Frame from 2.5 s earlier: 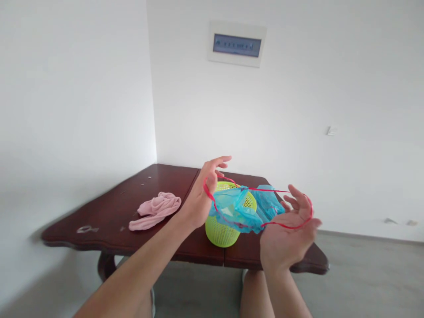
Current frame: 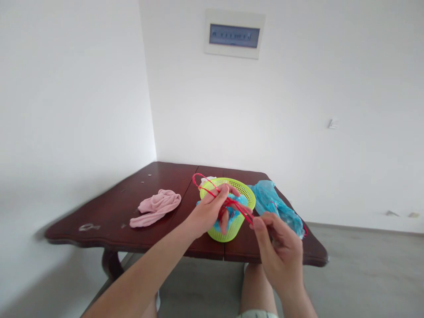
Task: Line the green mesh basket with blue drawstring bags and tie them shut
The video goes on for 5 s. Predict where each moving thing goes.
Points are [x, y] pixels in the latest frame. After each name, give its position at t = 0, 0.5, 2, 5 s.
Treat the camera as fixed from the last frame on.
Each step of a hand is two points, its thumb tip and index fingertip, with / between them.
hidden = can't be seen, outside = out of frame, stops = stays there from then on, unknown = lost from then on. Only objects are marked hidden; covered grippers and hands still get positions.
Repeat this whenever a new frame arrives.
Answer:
blue drawstring bag: [229, 212] [236, 231] [234, 206] [235, 183]
pink towel: [157, 207] [157, 207] [157, 207] [231, 285]
left hand: [232, 184]/[237, 198] [241, 212]/[242, 212] [231, 251]/[244, 239] [223, 316]/[225, 276]
right hand: [252, 220]/[251, 236] [245, 220]/[236, 204] [236, 207]/[237, 214] [237, 288]/[231, 263]

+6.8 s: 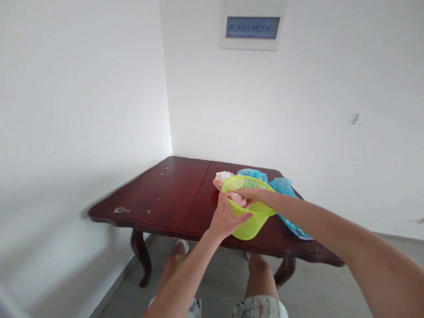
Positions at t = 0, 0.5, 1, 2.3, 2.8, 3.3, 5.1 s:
green mesh basket: [248, 208] [250, 210] [244, 201] [241, 195] stops
left hand: [251, 214]/[233, 198] [252, 215]/[235, 198] [243, 202]/[234, 191] [191, 197]/[190, 190] stops

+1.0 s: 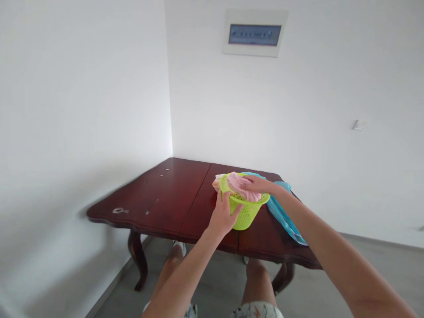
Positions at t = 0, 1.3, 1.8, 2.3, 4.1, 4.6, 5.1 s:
blue drawstring bag: [284, 215] [284, 215] [284, 215] [284, 215] hidden [247, 197] [250, 200]
left hand: [242, 205]/[234, 195] [191, 199]/[189, 192] stops

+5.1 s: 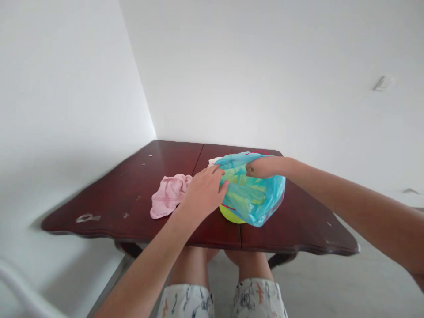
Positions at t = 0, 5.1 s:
blue drawstring bag: [252, 187] [242, 186]
left hand: [226, 180]/[224, 176] [222, 172]/[231, 169]
right hand: [248, 160]/[253, 171] [275, 180]/[275, 168]

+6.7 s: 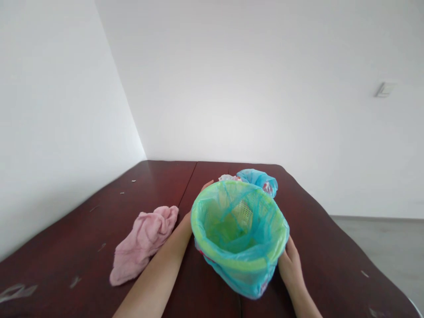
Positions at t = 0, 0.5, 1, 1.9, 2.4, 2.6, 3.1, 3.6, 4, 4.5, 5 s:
blue drawstring bag: [240, 237] [240, 237] [240, 237] [240, 237] [240, 237] [230, 237] [231, 237] [238, 252] [241, 270] [244, 251] [238, 216]
crumpled white and orange plastic bag: [214, 181] [220, 176] [227, 169] [230, 228] [227, 224] [227, 224] [227, 224] [227, 224] [227, 224] hidden hidden

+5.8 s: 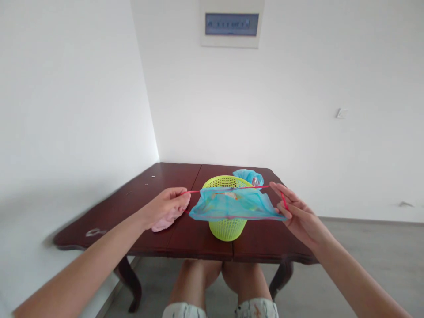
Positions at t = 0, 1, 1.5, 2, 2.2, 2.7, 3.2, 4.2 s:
blue drawstring bag: [233, 204] [230, 189] [234, 195] [233, 199] [232, 199] [232, 199] [233, 197] [245, 194]
right hand: [283, 202]/[278, 187] [266, 160]/[269, 158] [246, 156]/[236, 157] [248, 154]/[232, 141] [241, 164]/[244, 176] [239, 170]/[243, 177] [242, 174]/[253, 187] [257, 164]/[259, 173]

